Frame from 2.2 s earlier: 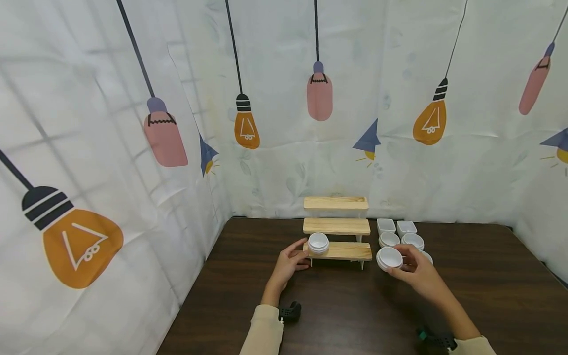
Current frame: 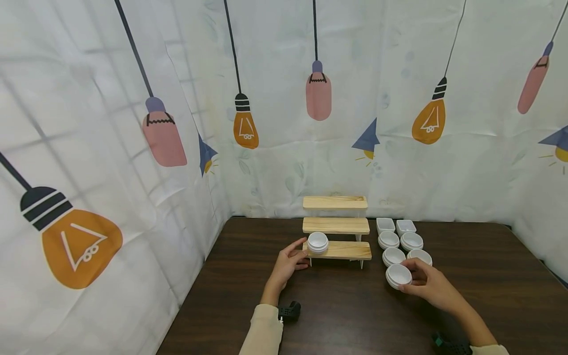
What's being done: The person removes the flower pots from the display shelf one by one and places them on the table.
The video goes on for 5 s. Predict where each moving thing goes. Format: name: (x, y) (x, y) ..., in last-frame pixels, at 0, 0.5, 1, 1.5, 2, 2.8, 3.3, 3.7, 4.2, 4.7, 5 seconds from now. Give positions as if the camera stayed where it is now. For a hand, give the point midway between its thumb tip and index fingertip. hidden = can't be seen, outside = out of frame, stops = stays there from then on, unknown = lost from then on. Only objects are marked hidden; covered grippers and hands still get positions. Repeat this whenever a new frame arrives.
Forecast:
right hand: (395, 279) (395, 281) (396, 281) (397, 280) (397, 281) (397, 281) (400, 280) (402, 273) (384, 268) (357, 261) (341, 252)

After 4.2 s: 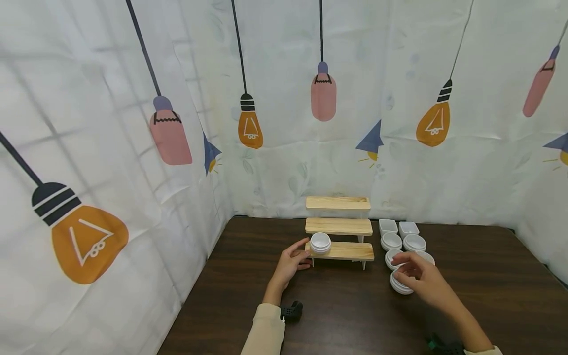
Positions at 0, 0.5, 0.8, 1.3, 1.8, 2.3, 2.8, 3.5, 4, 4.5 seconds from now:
right hand: (387, 270) (360, 262) (344, 253) (323, 244) (317, 243) stops

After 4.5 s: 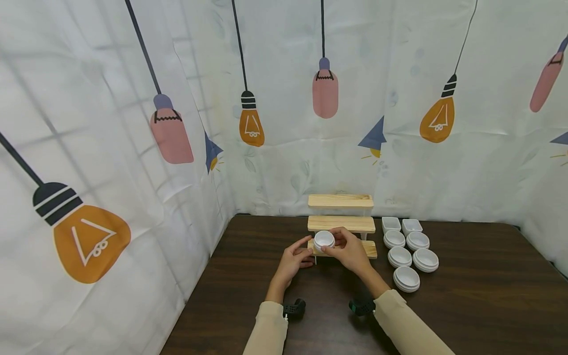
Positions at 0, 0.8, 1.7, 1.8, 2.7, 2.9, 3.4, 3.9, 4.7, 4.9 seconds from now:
round white ceramic flower pot: (324, 242) (329, 240) (343, 242) (345, 243) (360, 246) (363, 247) (374, 249) (385, 249) (394, 252) (397, 253)
right hand: (317, 243) (323, 241) (337, 245) (339, 246) (355, 248) (358, 248) (369, 249) (381, 251) (391, 254) (393, 254)

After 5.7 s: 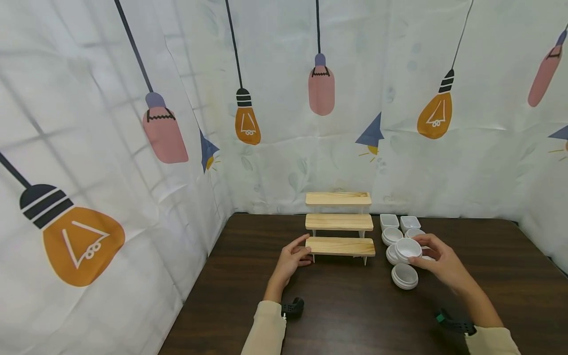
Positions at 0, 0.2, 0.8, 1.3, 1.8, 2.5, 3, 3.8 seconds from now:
round white ceramic flower pot: (408, 250) (411, 251) (427, 251) (434, 254) (437, 260) (436, 269) (435, 276) (428, 280)
right hand: (406, 252) (410, 253) (426, 253) (433, 255) (436, 261) (436, 269) (435, 276) (435, 276)

